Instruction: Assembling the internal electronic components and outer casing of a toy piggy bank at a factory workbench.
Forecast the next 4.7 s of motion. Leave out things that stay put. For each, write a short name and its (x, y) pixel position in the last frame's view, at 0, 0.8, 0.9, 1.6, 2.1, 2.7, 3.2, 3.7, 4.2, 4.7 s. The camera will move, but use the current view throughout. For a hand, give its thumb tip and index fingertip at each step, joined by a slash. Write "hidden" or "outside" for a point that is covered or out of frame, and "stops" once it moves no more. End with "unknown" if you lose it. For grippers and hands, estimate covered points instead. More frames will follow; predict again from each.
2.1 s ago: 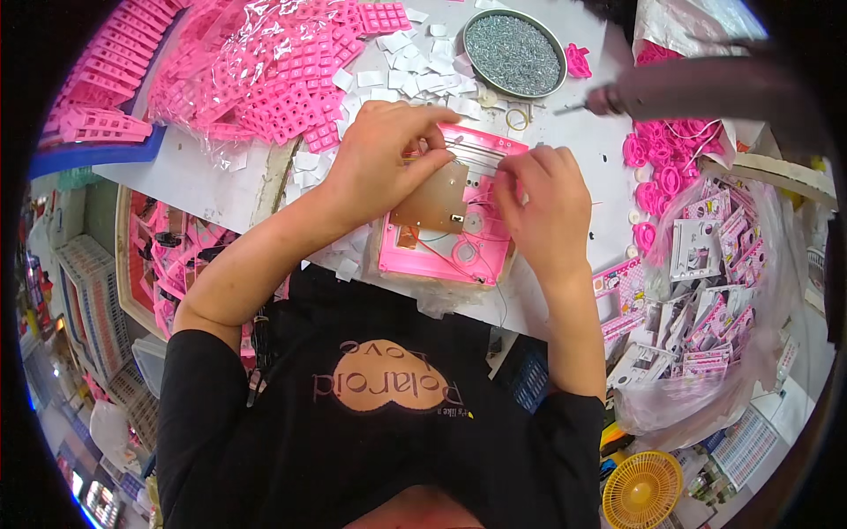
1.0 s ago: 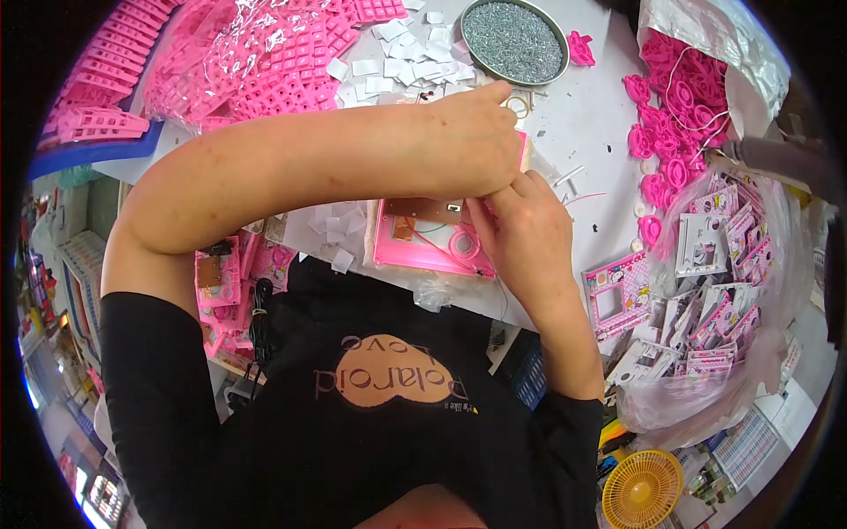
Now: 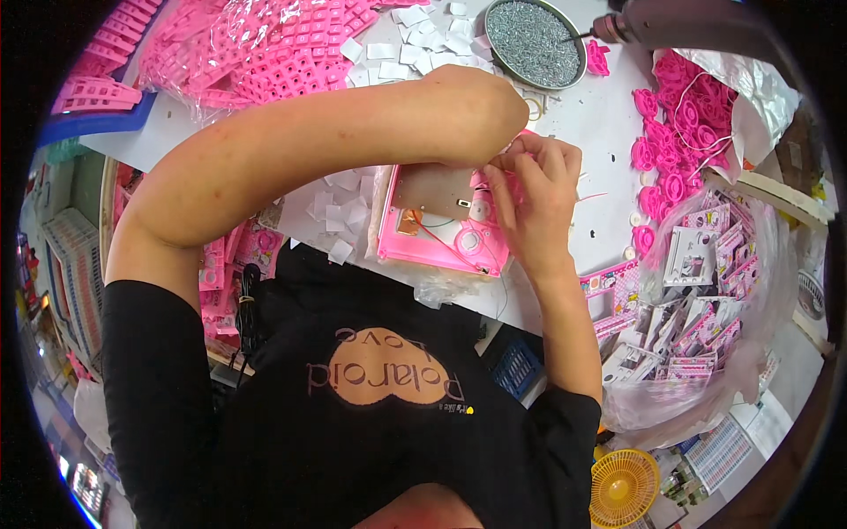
black plastic roller mechanism: hidden hidden hidden hidden hidden hidden (503, 224) (466, 191) (462, 192) (469, 163)
left hand: (477, 146)/(475, 137) (474, 157)/(476, 145) (479, 152)/(481, 141) (456, 130)/(454, 114) (440, 154)/(441, 142) (424, 165)/(428, 156) (412, 156)/(413, 146) (420, 154)/(418, 145) (424, 156)/(428, 146) (435, 154)/(439, 144)
right hand: (492, 170)/(501, 163) (482, 206)/(483, 168) (481, 207)/(482, 169) (487, 174)/(495, 149) (466, 177)/(477, 145) outside (528, 218)/(509, 168) (478, 224)/(494, 163) (473, 223)/(479, 161) (485, 196)/(490, 145)

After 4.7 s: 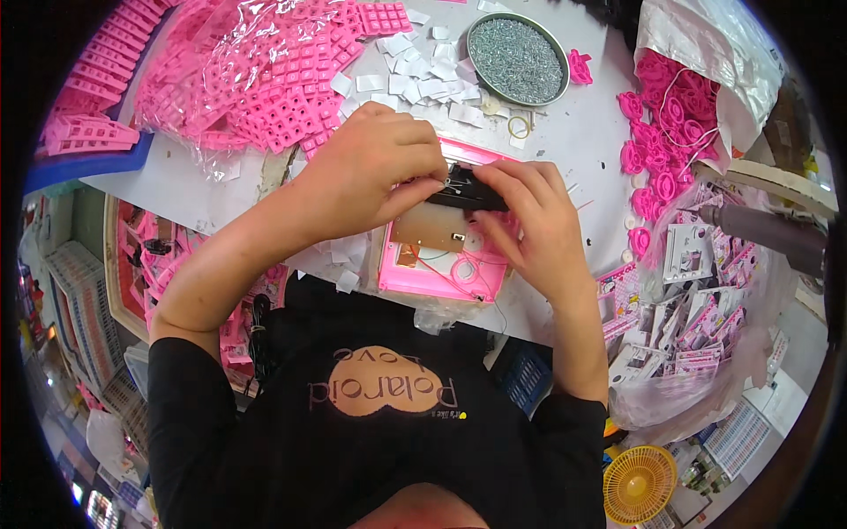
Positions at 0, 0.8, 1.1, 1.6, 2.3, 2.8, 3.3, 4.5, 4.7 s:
black plastic roller mechanism: (463, 189) (462, 192) (457, 192) (456, 186) (468, 185) (468, 185) (468, 185) (444, 193) (443, 193)
gray electric screwdriver: (770, 231) (770, 231) (770, 231) (770, 231) (770, 231) (694, 71) (685, 293) (648, 255) (641, 254)
left hand: (430, 183)/(433, 174) (429, 180)/(439, 169) (452, 159)/(441, 151) (451, 162)/(443, 155) (497, 72)/(486, 69) (514, 74)/(509, 71) (454, 225)/(465, 211) (430, 218)/(432, 174) (431, 218)/(433, 174)
right hand: (481, 218)/(481, 169) (481, 212)/(471, 172) (481, 218)/(471, 174) (488, 217)/(484, 190) (729, 211)/(751, 187) (674, 52)/outside (631, 319)/(686, 223) (498, 196)/(530, 138) (485, 193)/(520, 143)

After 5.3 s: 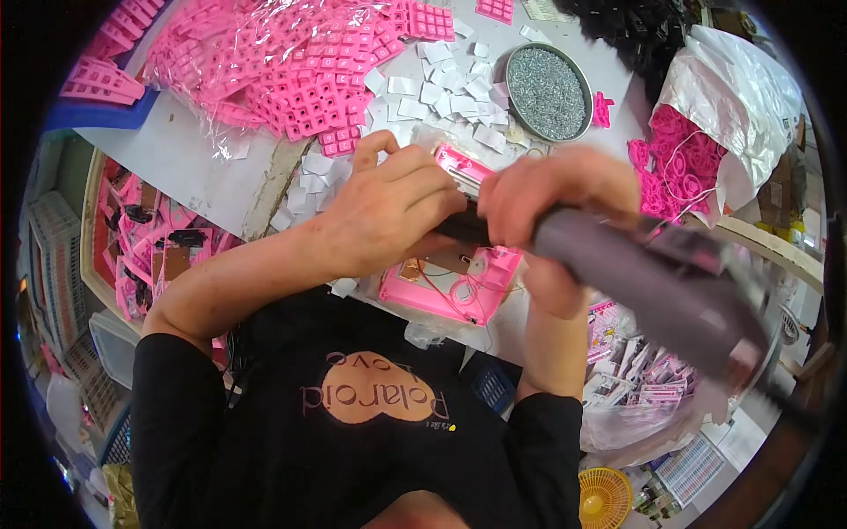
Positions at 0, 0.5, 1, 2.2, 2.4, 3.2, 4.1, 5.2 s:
pink plastic panel with circuit board: (458, 243) (458, 243) (458, 243) (458, 243) (458, 243) (458, 243) (453, 238) (194, 274)
black plastic roller mechanism: (464, 224) (490, 198) (490, 190) (494, 198) (494, 198) (494, 198) (494, 195) (192, 234)
gray electric screwdriver: (635, 278) (748, 192) (748, 192) (725, 227) (719, 294) (696, 357) (672, 204) (736, 285)
left hand: (438, 240)/(455, 206) (442, 238)/(443, 160) (440, 234)/(462, 180) (529, 157)/(520, 147) (484, 244)/(484, 231) (496, 260)/(492, 249) (477, 210)/(493, 186) (198, 244)/(175, 221)
right hand: (495, 280)/(539, 151) (515, 196)/(515, 192) (500, 215)/(512, 186) (704, 213)/(723, 132) (691, 295)/(727, 203) (656, 363)/(685, 296) (570, 159)/(591, 149) (661, 238)/(704, 211)

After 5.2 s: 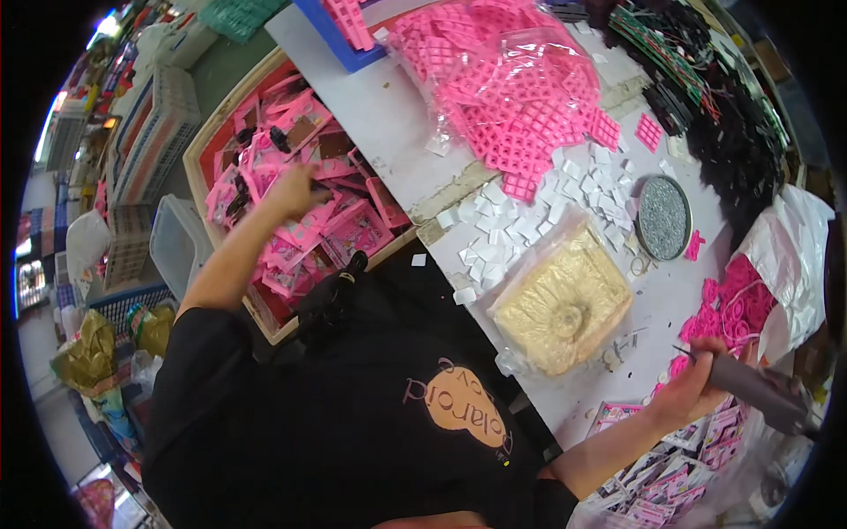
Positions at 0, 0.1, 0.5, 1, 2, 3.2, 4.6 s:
pink plastic panel with circuit board: (299, 222) (283, 212) (272, 177) hidden hidden hidden hidden
black plastic roller mechanism: (319, 189) (316, 193) (306, 152) hidden hidden hidden hidden
gray electric screwdriver: (752, 387) (755, 382) (751, 396) (782, 359) stops
dark pink round knob: hidden hidden hidden hidden hidden (696, 341) (556, 316)
left hand: (319, 200)/(308, 170) (324, 227)/(312, 182) (279, 211)/(290, 169) (280, 186)/(274, 179) (553, 310)/(578, 296) (647, 351)/(655, 326) (525, 323)/(556, 300)
right hand: (706, 350)/(743, 338) (702, 351)/(740, 342) (693, 373)/(728, 366) (678, 417)/(694, 411) (721, 351)/(729, 340) (684, 352)/(721, 339) (578, 323)/(592, 313)

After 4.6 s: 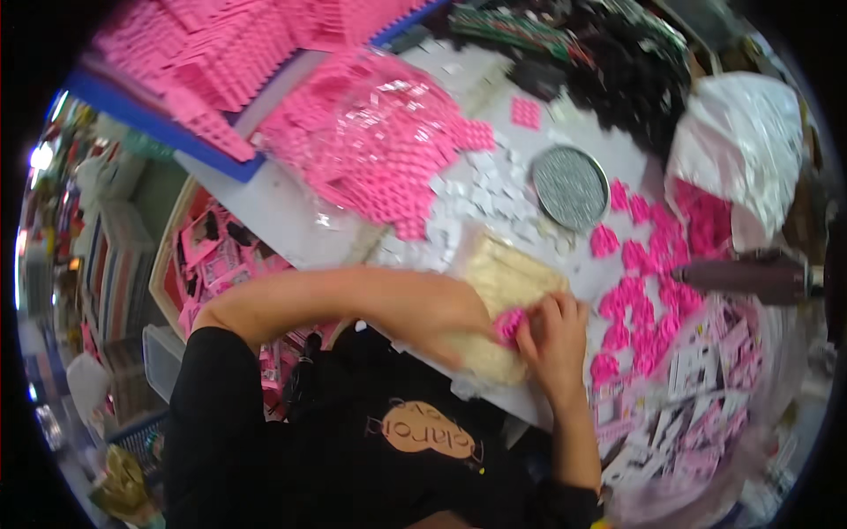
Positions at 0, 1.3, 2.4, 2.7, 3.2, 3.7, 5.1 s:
pink plastic panel with keypad holes: hidden (311, 89) (526, 322) (522, 327) (518, 326) (520, 332) (494, 280)
Hello Kitty printed face card: (614, 410) (618, 400) (494, 335) (494, 334) (489, 338) (479, 342) (484, 292)
left hand: (462, 348)/(490, 315) (257, 92)/(254, 67) (458, 313)/(449, 234) (473, 354)/(460, 237) (478, 348)/(459, 239) (466, 359)/(431, 236) (442, 205)/(463, 217)
right hand: (528, 325)/(538, 311) (616, 408)/(659, 375) (526, 335)/(551, 292) (527, 339)/(551, 294) (498, 350)/(541, 289) (504, 366)/(537, 293) (485, 367)/(503, 315)

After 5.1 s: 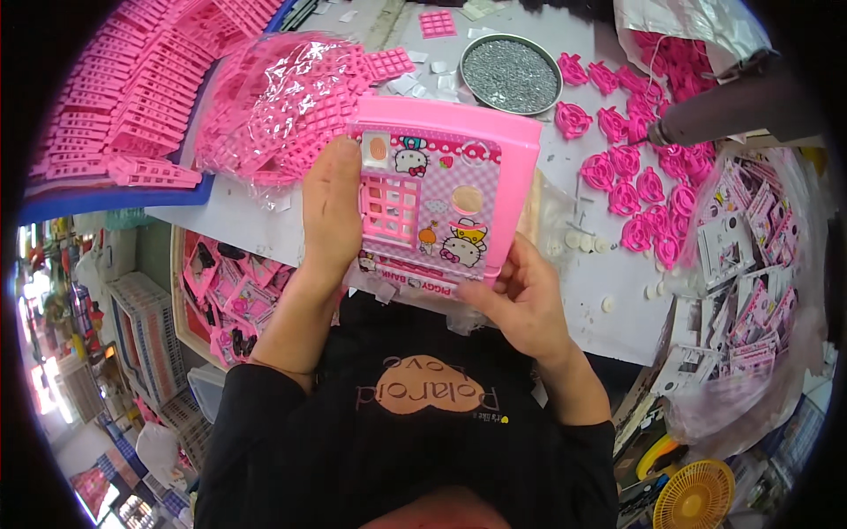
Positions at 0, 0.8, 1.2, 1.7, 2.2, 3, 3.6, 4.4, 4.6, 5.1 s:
pink plastic panel with keypad holes: (437, 196) (465, 180) (504, 178) (470, 229) (476, 227) (469, 224) (473, 220) (473, 220) (472, 219) (467, 216)
Hello Kitty printed face card: (426, 212) (457, 196) (463, 201) (470, 207) (479, 199) (471, 187) (474, 186) (473, 189) stops
small white plastic disc: hidden hidden hidden hidden hidden hidden (540, 294) (490, 246) stops
left hand: (345, 142)/(381, 144) (391, 208)/(404, 202) (414, 192)/(420, 157) (391, 276)/(425, 261) (405, 259)/(430, 242) (446, 282)/(481, 248) (491, 294)/(501, 294) (461, 280)/(472, 254) (461, 279)/(471, 254) (460, 256)/(472, 229)
right hand: (465, 294)/(471, 231) (496, 273)/(500, 229) (540, 221)/(542, 183) (519, 258)/(510, 191) (520, 260)/(515, 196) (621, 154)/(618, 149) (535, 291)/(548, 269) (507, 239)/(511, 225) (507, 239)/(511, 226) (525, 238)/(545, 218)

